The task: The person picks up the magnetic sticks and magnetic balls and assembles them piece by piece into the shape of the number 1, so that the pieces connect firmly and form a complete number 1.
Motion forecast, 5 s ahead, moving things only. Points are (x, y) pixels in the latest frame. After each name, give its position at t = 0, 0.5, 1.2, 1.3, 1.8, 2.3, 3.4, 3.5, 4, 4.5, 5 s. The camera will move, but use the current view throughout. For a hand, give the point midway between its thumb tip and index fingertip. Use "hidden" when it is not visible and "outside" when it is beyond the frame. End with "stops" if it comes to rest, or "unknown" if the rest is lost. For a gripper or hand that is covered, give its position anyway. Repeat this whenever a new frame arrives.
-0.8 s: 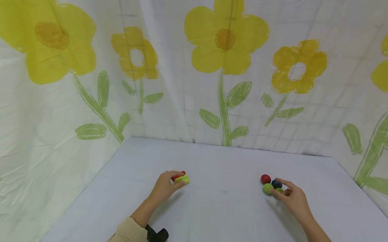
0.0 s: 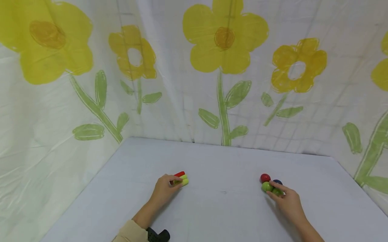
yellow-green magnetic stick: (184, 182) (184, 183) (184, 184) (184, 185) (185, 187) (196, 191) (219, 195) (220, 195) (225, 195) stops
green magnetic ball: (267, 187) (265, 188) (263, 190) (262, 189) (256, 189) (252, 187) (235, 182) (233, 182) (227, 180) stops
left hand: (180, 184) (179, 185) (180, 188) (180, 188) (182, 190) (193, 192) (216, 196) (217, 196) (222, 196) stops
right hand: (266, 188) (264, 190) (261, 190) (260, 190) (254, 190) (251, 187) (233, 181) (232, 181) (225, 179) (223, 180) (223, 182)

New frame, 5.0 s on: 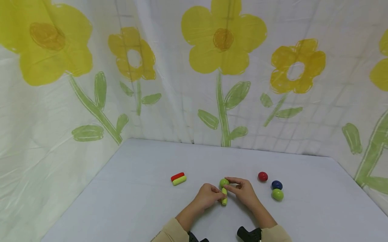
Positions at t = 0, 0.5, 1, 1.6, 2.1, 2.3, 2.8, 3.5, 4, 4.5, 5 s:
right hand: (222, 183) (223, 182) (225, 184) (237, 190) (247, 195) (254, 195) (272, 193) (276, 193) (275, 194) (274, 195) (270, 196)

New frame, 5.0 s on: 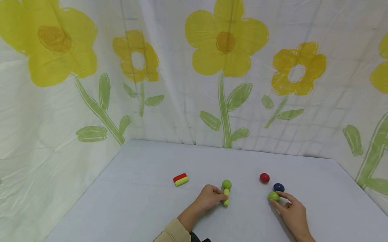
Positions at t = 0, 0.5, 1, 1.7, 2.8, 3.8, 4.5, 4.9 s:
green magnetic ball: (273, 197) (269, 197) (267, 198) (260, 200) (245, 205) (231, 212) (226, 212) (226, 211)
right hand: (272, 197) (267, 196) (265, 197) (258, 200) (244, 206) (229, 211) (225, 212) (225, 211)

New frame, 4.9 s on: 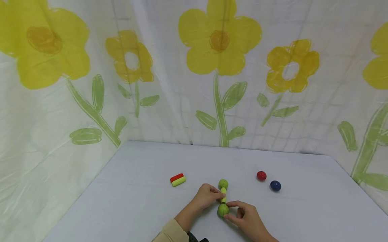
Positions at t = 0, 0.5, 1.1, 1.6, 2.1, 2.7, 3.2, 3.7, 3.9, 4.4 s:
left hand: (221, 197) (221, 197) (221, 197) (222, 197) (222, 197) (219, 197) (205, 188) (194, 182) (187, 181) (178, 180)

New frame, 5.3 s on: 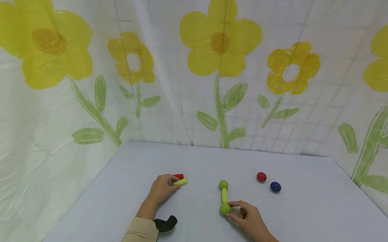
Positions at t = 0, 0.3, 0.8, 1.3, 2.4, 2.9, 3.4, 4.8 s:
yellow-green magnetic stick: (224, 196) (224, 196) (224, 196) (224, 196) (223, 193) (223, 191) (223, 187) (221, 182)
yellow-green magnetic stick: (180, 182) (181, 182) (181, 182) (181, 182) (195, 187) (198, 191) (203, 194) (215, 202)
green magnetic ball: (223, 185) (223, 185) (223, 185) (223, 185) (222, 183) (222, 181) (222, 178) (221, 173)
green magnetic ball: (225, 209) (225, 209) (225, 209) (225, 209) (224, 206) (224, 203) (223, 199) (222, 192)
left hand: (177, 185) (177, 185) (178, 184) (179, 184) (192, 190) (196, 192) (202, 195) (213, 203)
right hand: (225, 210) (224, 210) (225, 210) (225, 210) (224, 207) (223, 204) (223, 200) (221, 192)

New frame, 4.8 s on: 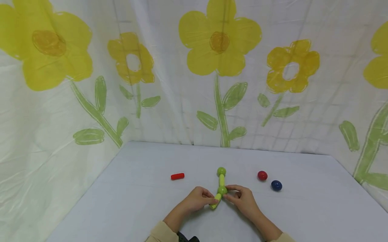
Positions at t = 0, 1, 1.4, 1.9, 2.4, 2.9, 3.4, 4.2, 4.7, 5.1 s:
yellow-green magnetic stick: (216, 202) (221, 204) stops
left hand: (214, 202) (219, 206) stops
right hand: (222, 192) (222, 191) (222, 191) (222, 191) (221, 191) (221, 191) (223, 190) (249, 178) (267, 175) (276, 178)

